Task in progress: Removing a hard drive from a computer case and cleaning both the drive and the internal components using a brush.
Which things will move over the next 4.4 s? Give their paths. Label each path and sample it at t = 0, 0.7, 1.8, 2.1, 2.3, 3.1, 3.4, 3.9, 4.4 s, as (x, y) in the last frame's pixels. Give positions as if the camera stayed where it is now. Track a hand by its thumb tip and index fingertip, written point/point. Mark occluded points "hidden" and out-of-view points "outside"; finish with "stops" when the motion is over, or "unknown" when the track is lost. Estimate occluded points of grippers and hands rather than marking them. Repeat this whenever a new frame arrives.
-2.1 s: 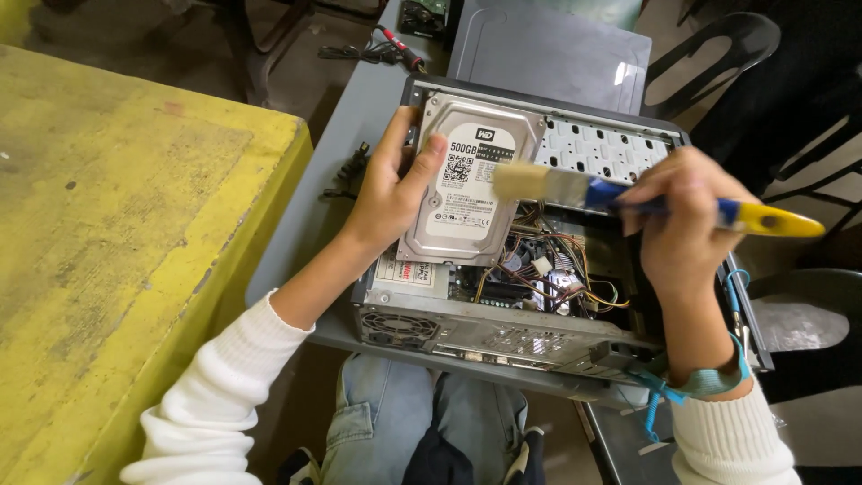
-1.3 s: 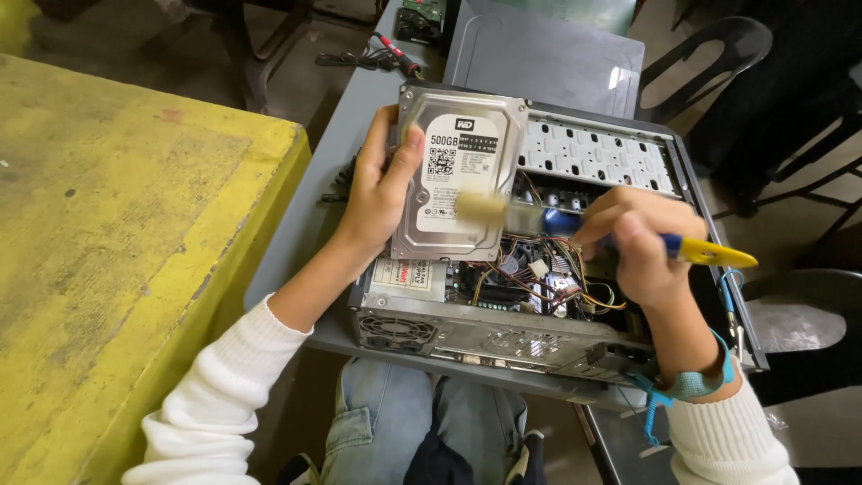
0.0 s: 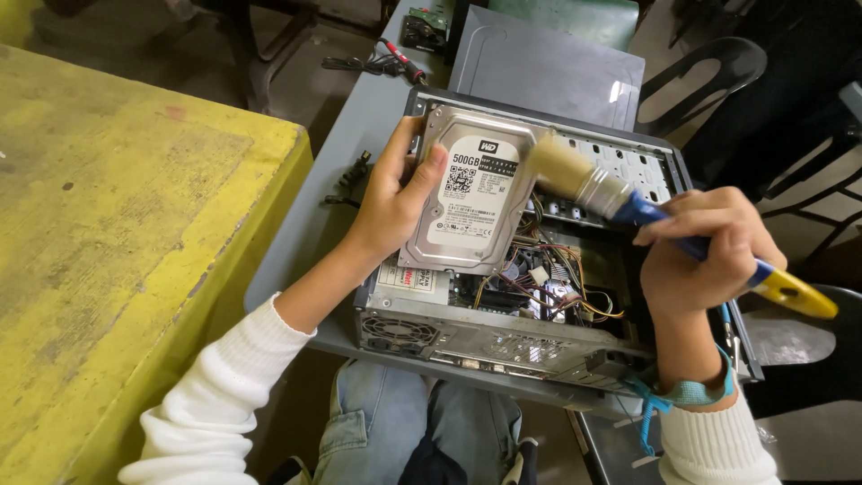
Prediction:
WD 500GB hard drive: (471, 191) (472, 187) (463, 129) (458, 126) (468, 136) (495, 182) (494, 201) (530, 233) (551, 208)
paintbrush with blue and yellow handle: (660, 222) (665, 230) (637, 187) (665, 153) (655, 187) (674, 183) (637, 163) (596, 200) (631, 194)
left hand: (442, 149)/(454, 136) (436, 143)/(446, 132) (455, 173)/(413, 150) (446, 160)/(411, 143) (450, 174)/(425, 154) (470, 191)/(475, 200) (502, 226)/(485, 232) (514, 264)/(502, 289) (498, 204)/(482, 192)
right hand: (732, 232)/(673, 253) (724, 232)/(670, 250) (678, 221)/(642, 207) (693, 187)/(661, 177) (753, 218)/(669, 218) (759, 174)/(678, 205) (662, 168)/(638, 168) (567, 213)/(586, 192) (596, 190)/(628, 185)

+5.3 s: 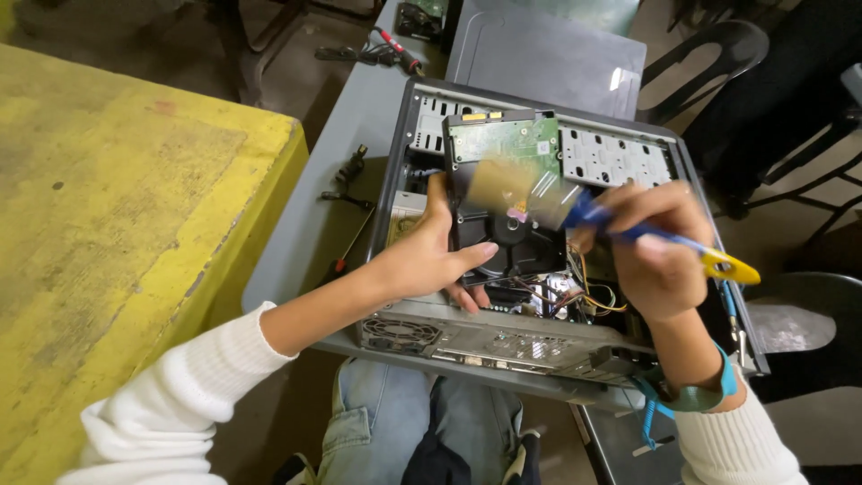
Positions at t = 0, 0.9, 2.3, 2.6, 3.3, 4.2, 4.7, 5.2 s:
WD 500GB hard drive: (506, 197) (497, 179) (492, 178) (488, 179) (485, 182) (484, 183) (492, 188) (495, 191)
paintbrush with blue and yellow handle: (603, 220) (573, 243) (604, 243) (616, 234) (635, 253) (655, 228) (636, 249) (660, 223)
left hand: (487, 247)/(455, 171) (482, 233)/(458, 164) (483, 232)/(430, 151) (481, 232)/(418, 153) (479, 228)/(435, 158) (477, 226)/(423, 158) (481, 234)/(423, 162) (483, 237)/(421, 167)
right hand: (646, 243)/(624, 232) (581, 267)/(559, 258) (636, 247)/(602, 246) (640, 243)/(607, 243) (656, 255)/(628, 250) (696, 228)/(657, 253) (697, 233)/(651, 256) (702, 218)/(666, 236)

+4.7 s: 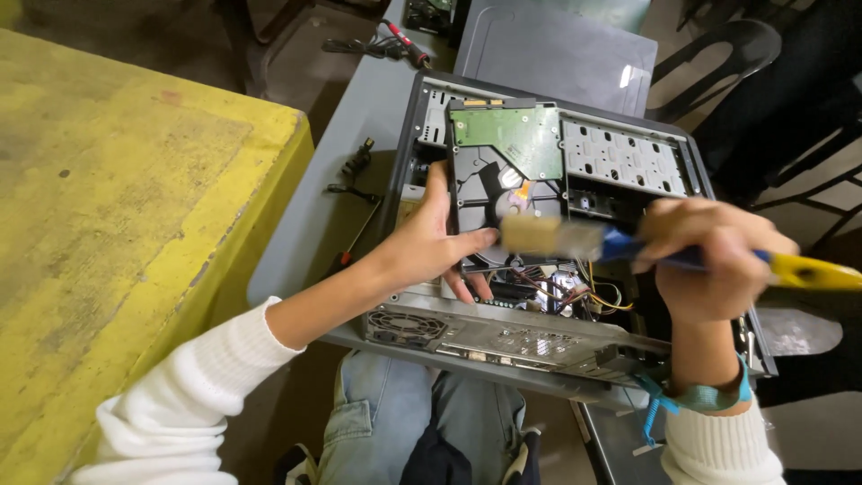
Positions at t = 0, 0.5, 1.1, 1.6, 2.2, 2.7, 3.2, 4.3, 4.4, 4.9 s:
WD 500GB hard drive: (508, 185) (510, 188) (520, 193) (517, 190) (519, 193) (520, 249) (517, 444) (483, 420) (484, 423) (471, 480)
paintbrush with blue and yellow handle: (653, 249) (679, 223) (675, 226) (681, 229) (674, 222) (734, 351) outside outside outside outside
left hand: (497, 231)/(437, 157) (499, 234)/(436, 162) (504, 237)/(444, 164) (502, 236)/(442, 164) (504, 239)/(445, 164) (498, 277)/(495, 242) (479, 458)/(498, 397) (453, 446)/(454, 388) (452, 451)/(453, 389) outside/(446, 444)
right hand: (717, 234)/(669, 256) (722, 219)/(684, 237) (723, 209)/(678, 226) (743, 205)/(690, 224) (721, 198)/(673, 223) (730, 317)/(772, 372) outside outside outside outside

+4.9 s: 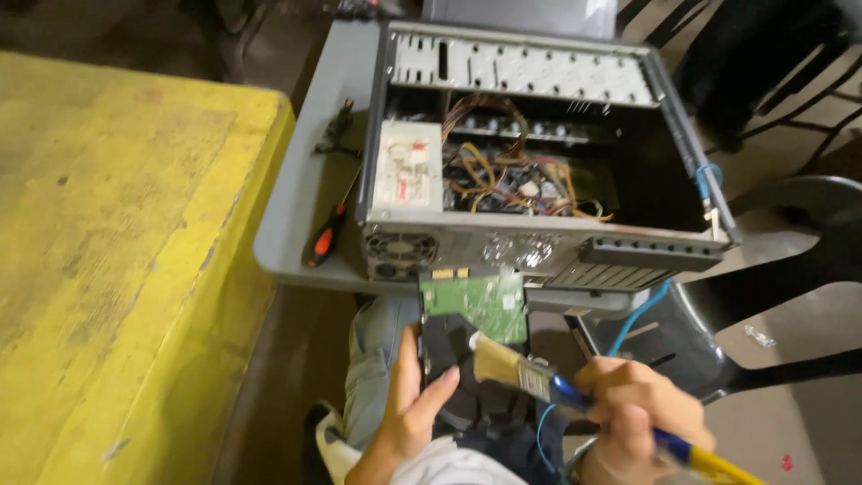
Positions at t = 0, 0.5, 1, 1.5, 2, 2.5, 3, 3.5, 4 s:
WD 500GB hard drive: (475, 348) (492, 339) (491, 334) (485, 333) (492, 338) (488, 338) (490, 335) (491, 334) (505, 336)
paintbrush with blue and yellow handle: (593, 407) (636, 358) (618, 373) (637, 341) (586, 384) (617, 395) (595, 393) (612, 377) (576, 377)
left hand: (456, 366)/(451, 325) (470, 354)/(446, 307) (470, 347)/(451, 306) (463, 349)/(424, 307) (471, 352)/(437, 309) (464, 346)/(426, 311) (462, 339)/(445, 302) (462, 340)/(443, 296) (479, 350)/(484, 317)
right hand: (639, 407)/(608, 418) (682, 355)/(636, 373) (672, 371)/(637, 394) (652, 330)/(612, 363) (640, 378)/(606, 414) (635, 396)/(626, 422) (618, 392)/(613, 413) (684, 381)/(631, 399) (608, 371)/(574, 399)

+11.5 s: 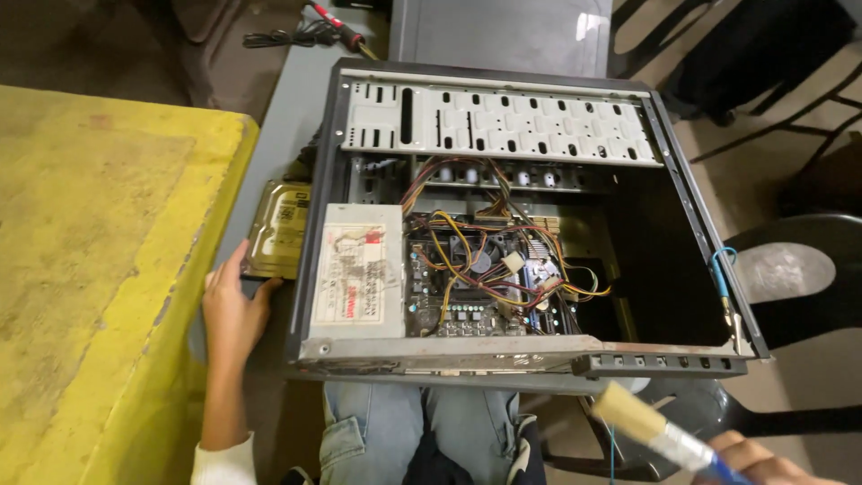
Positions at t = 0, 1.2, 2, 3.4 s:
WD 500GB hard drive: (280, 230) (284, 208) (284, 208) hidden
paintbrush with blue and yellow handle: (707, 459) (680, 323) (683, 343) (684, 341)
left hand: (277, 279)/(244, 243) (238, 187)/(242, 157) (439, 300)/(441, 241) (570, 301)/(537, 286)
right hand: outside (695, 363)/(673, 330) (699, 397)/(687, 366) (735, 401)/(689, 347)

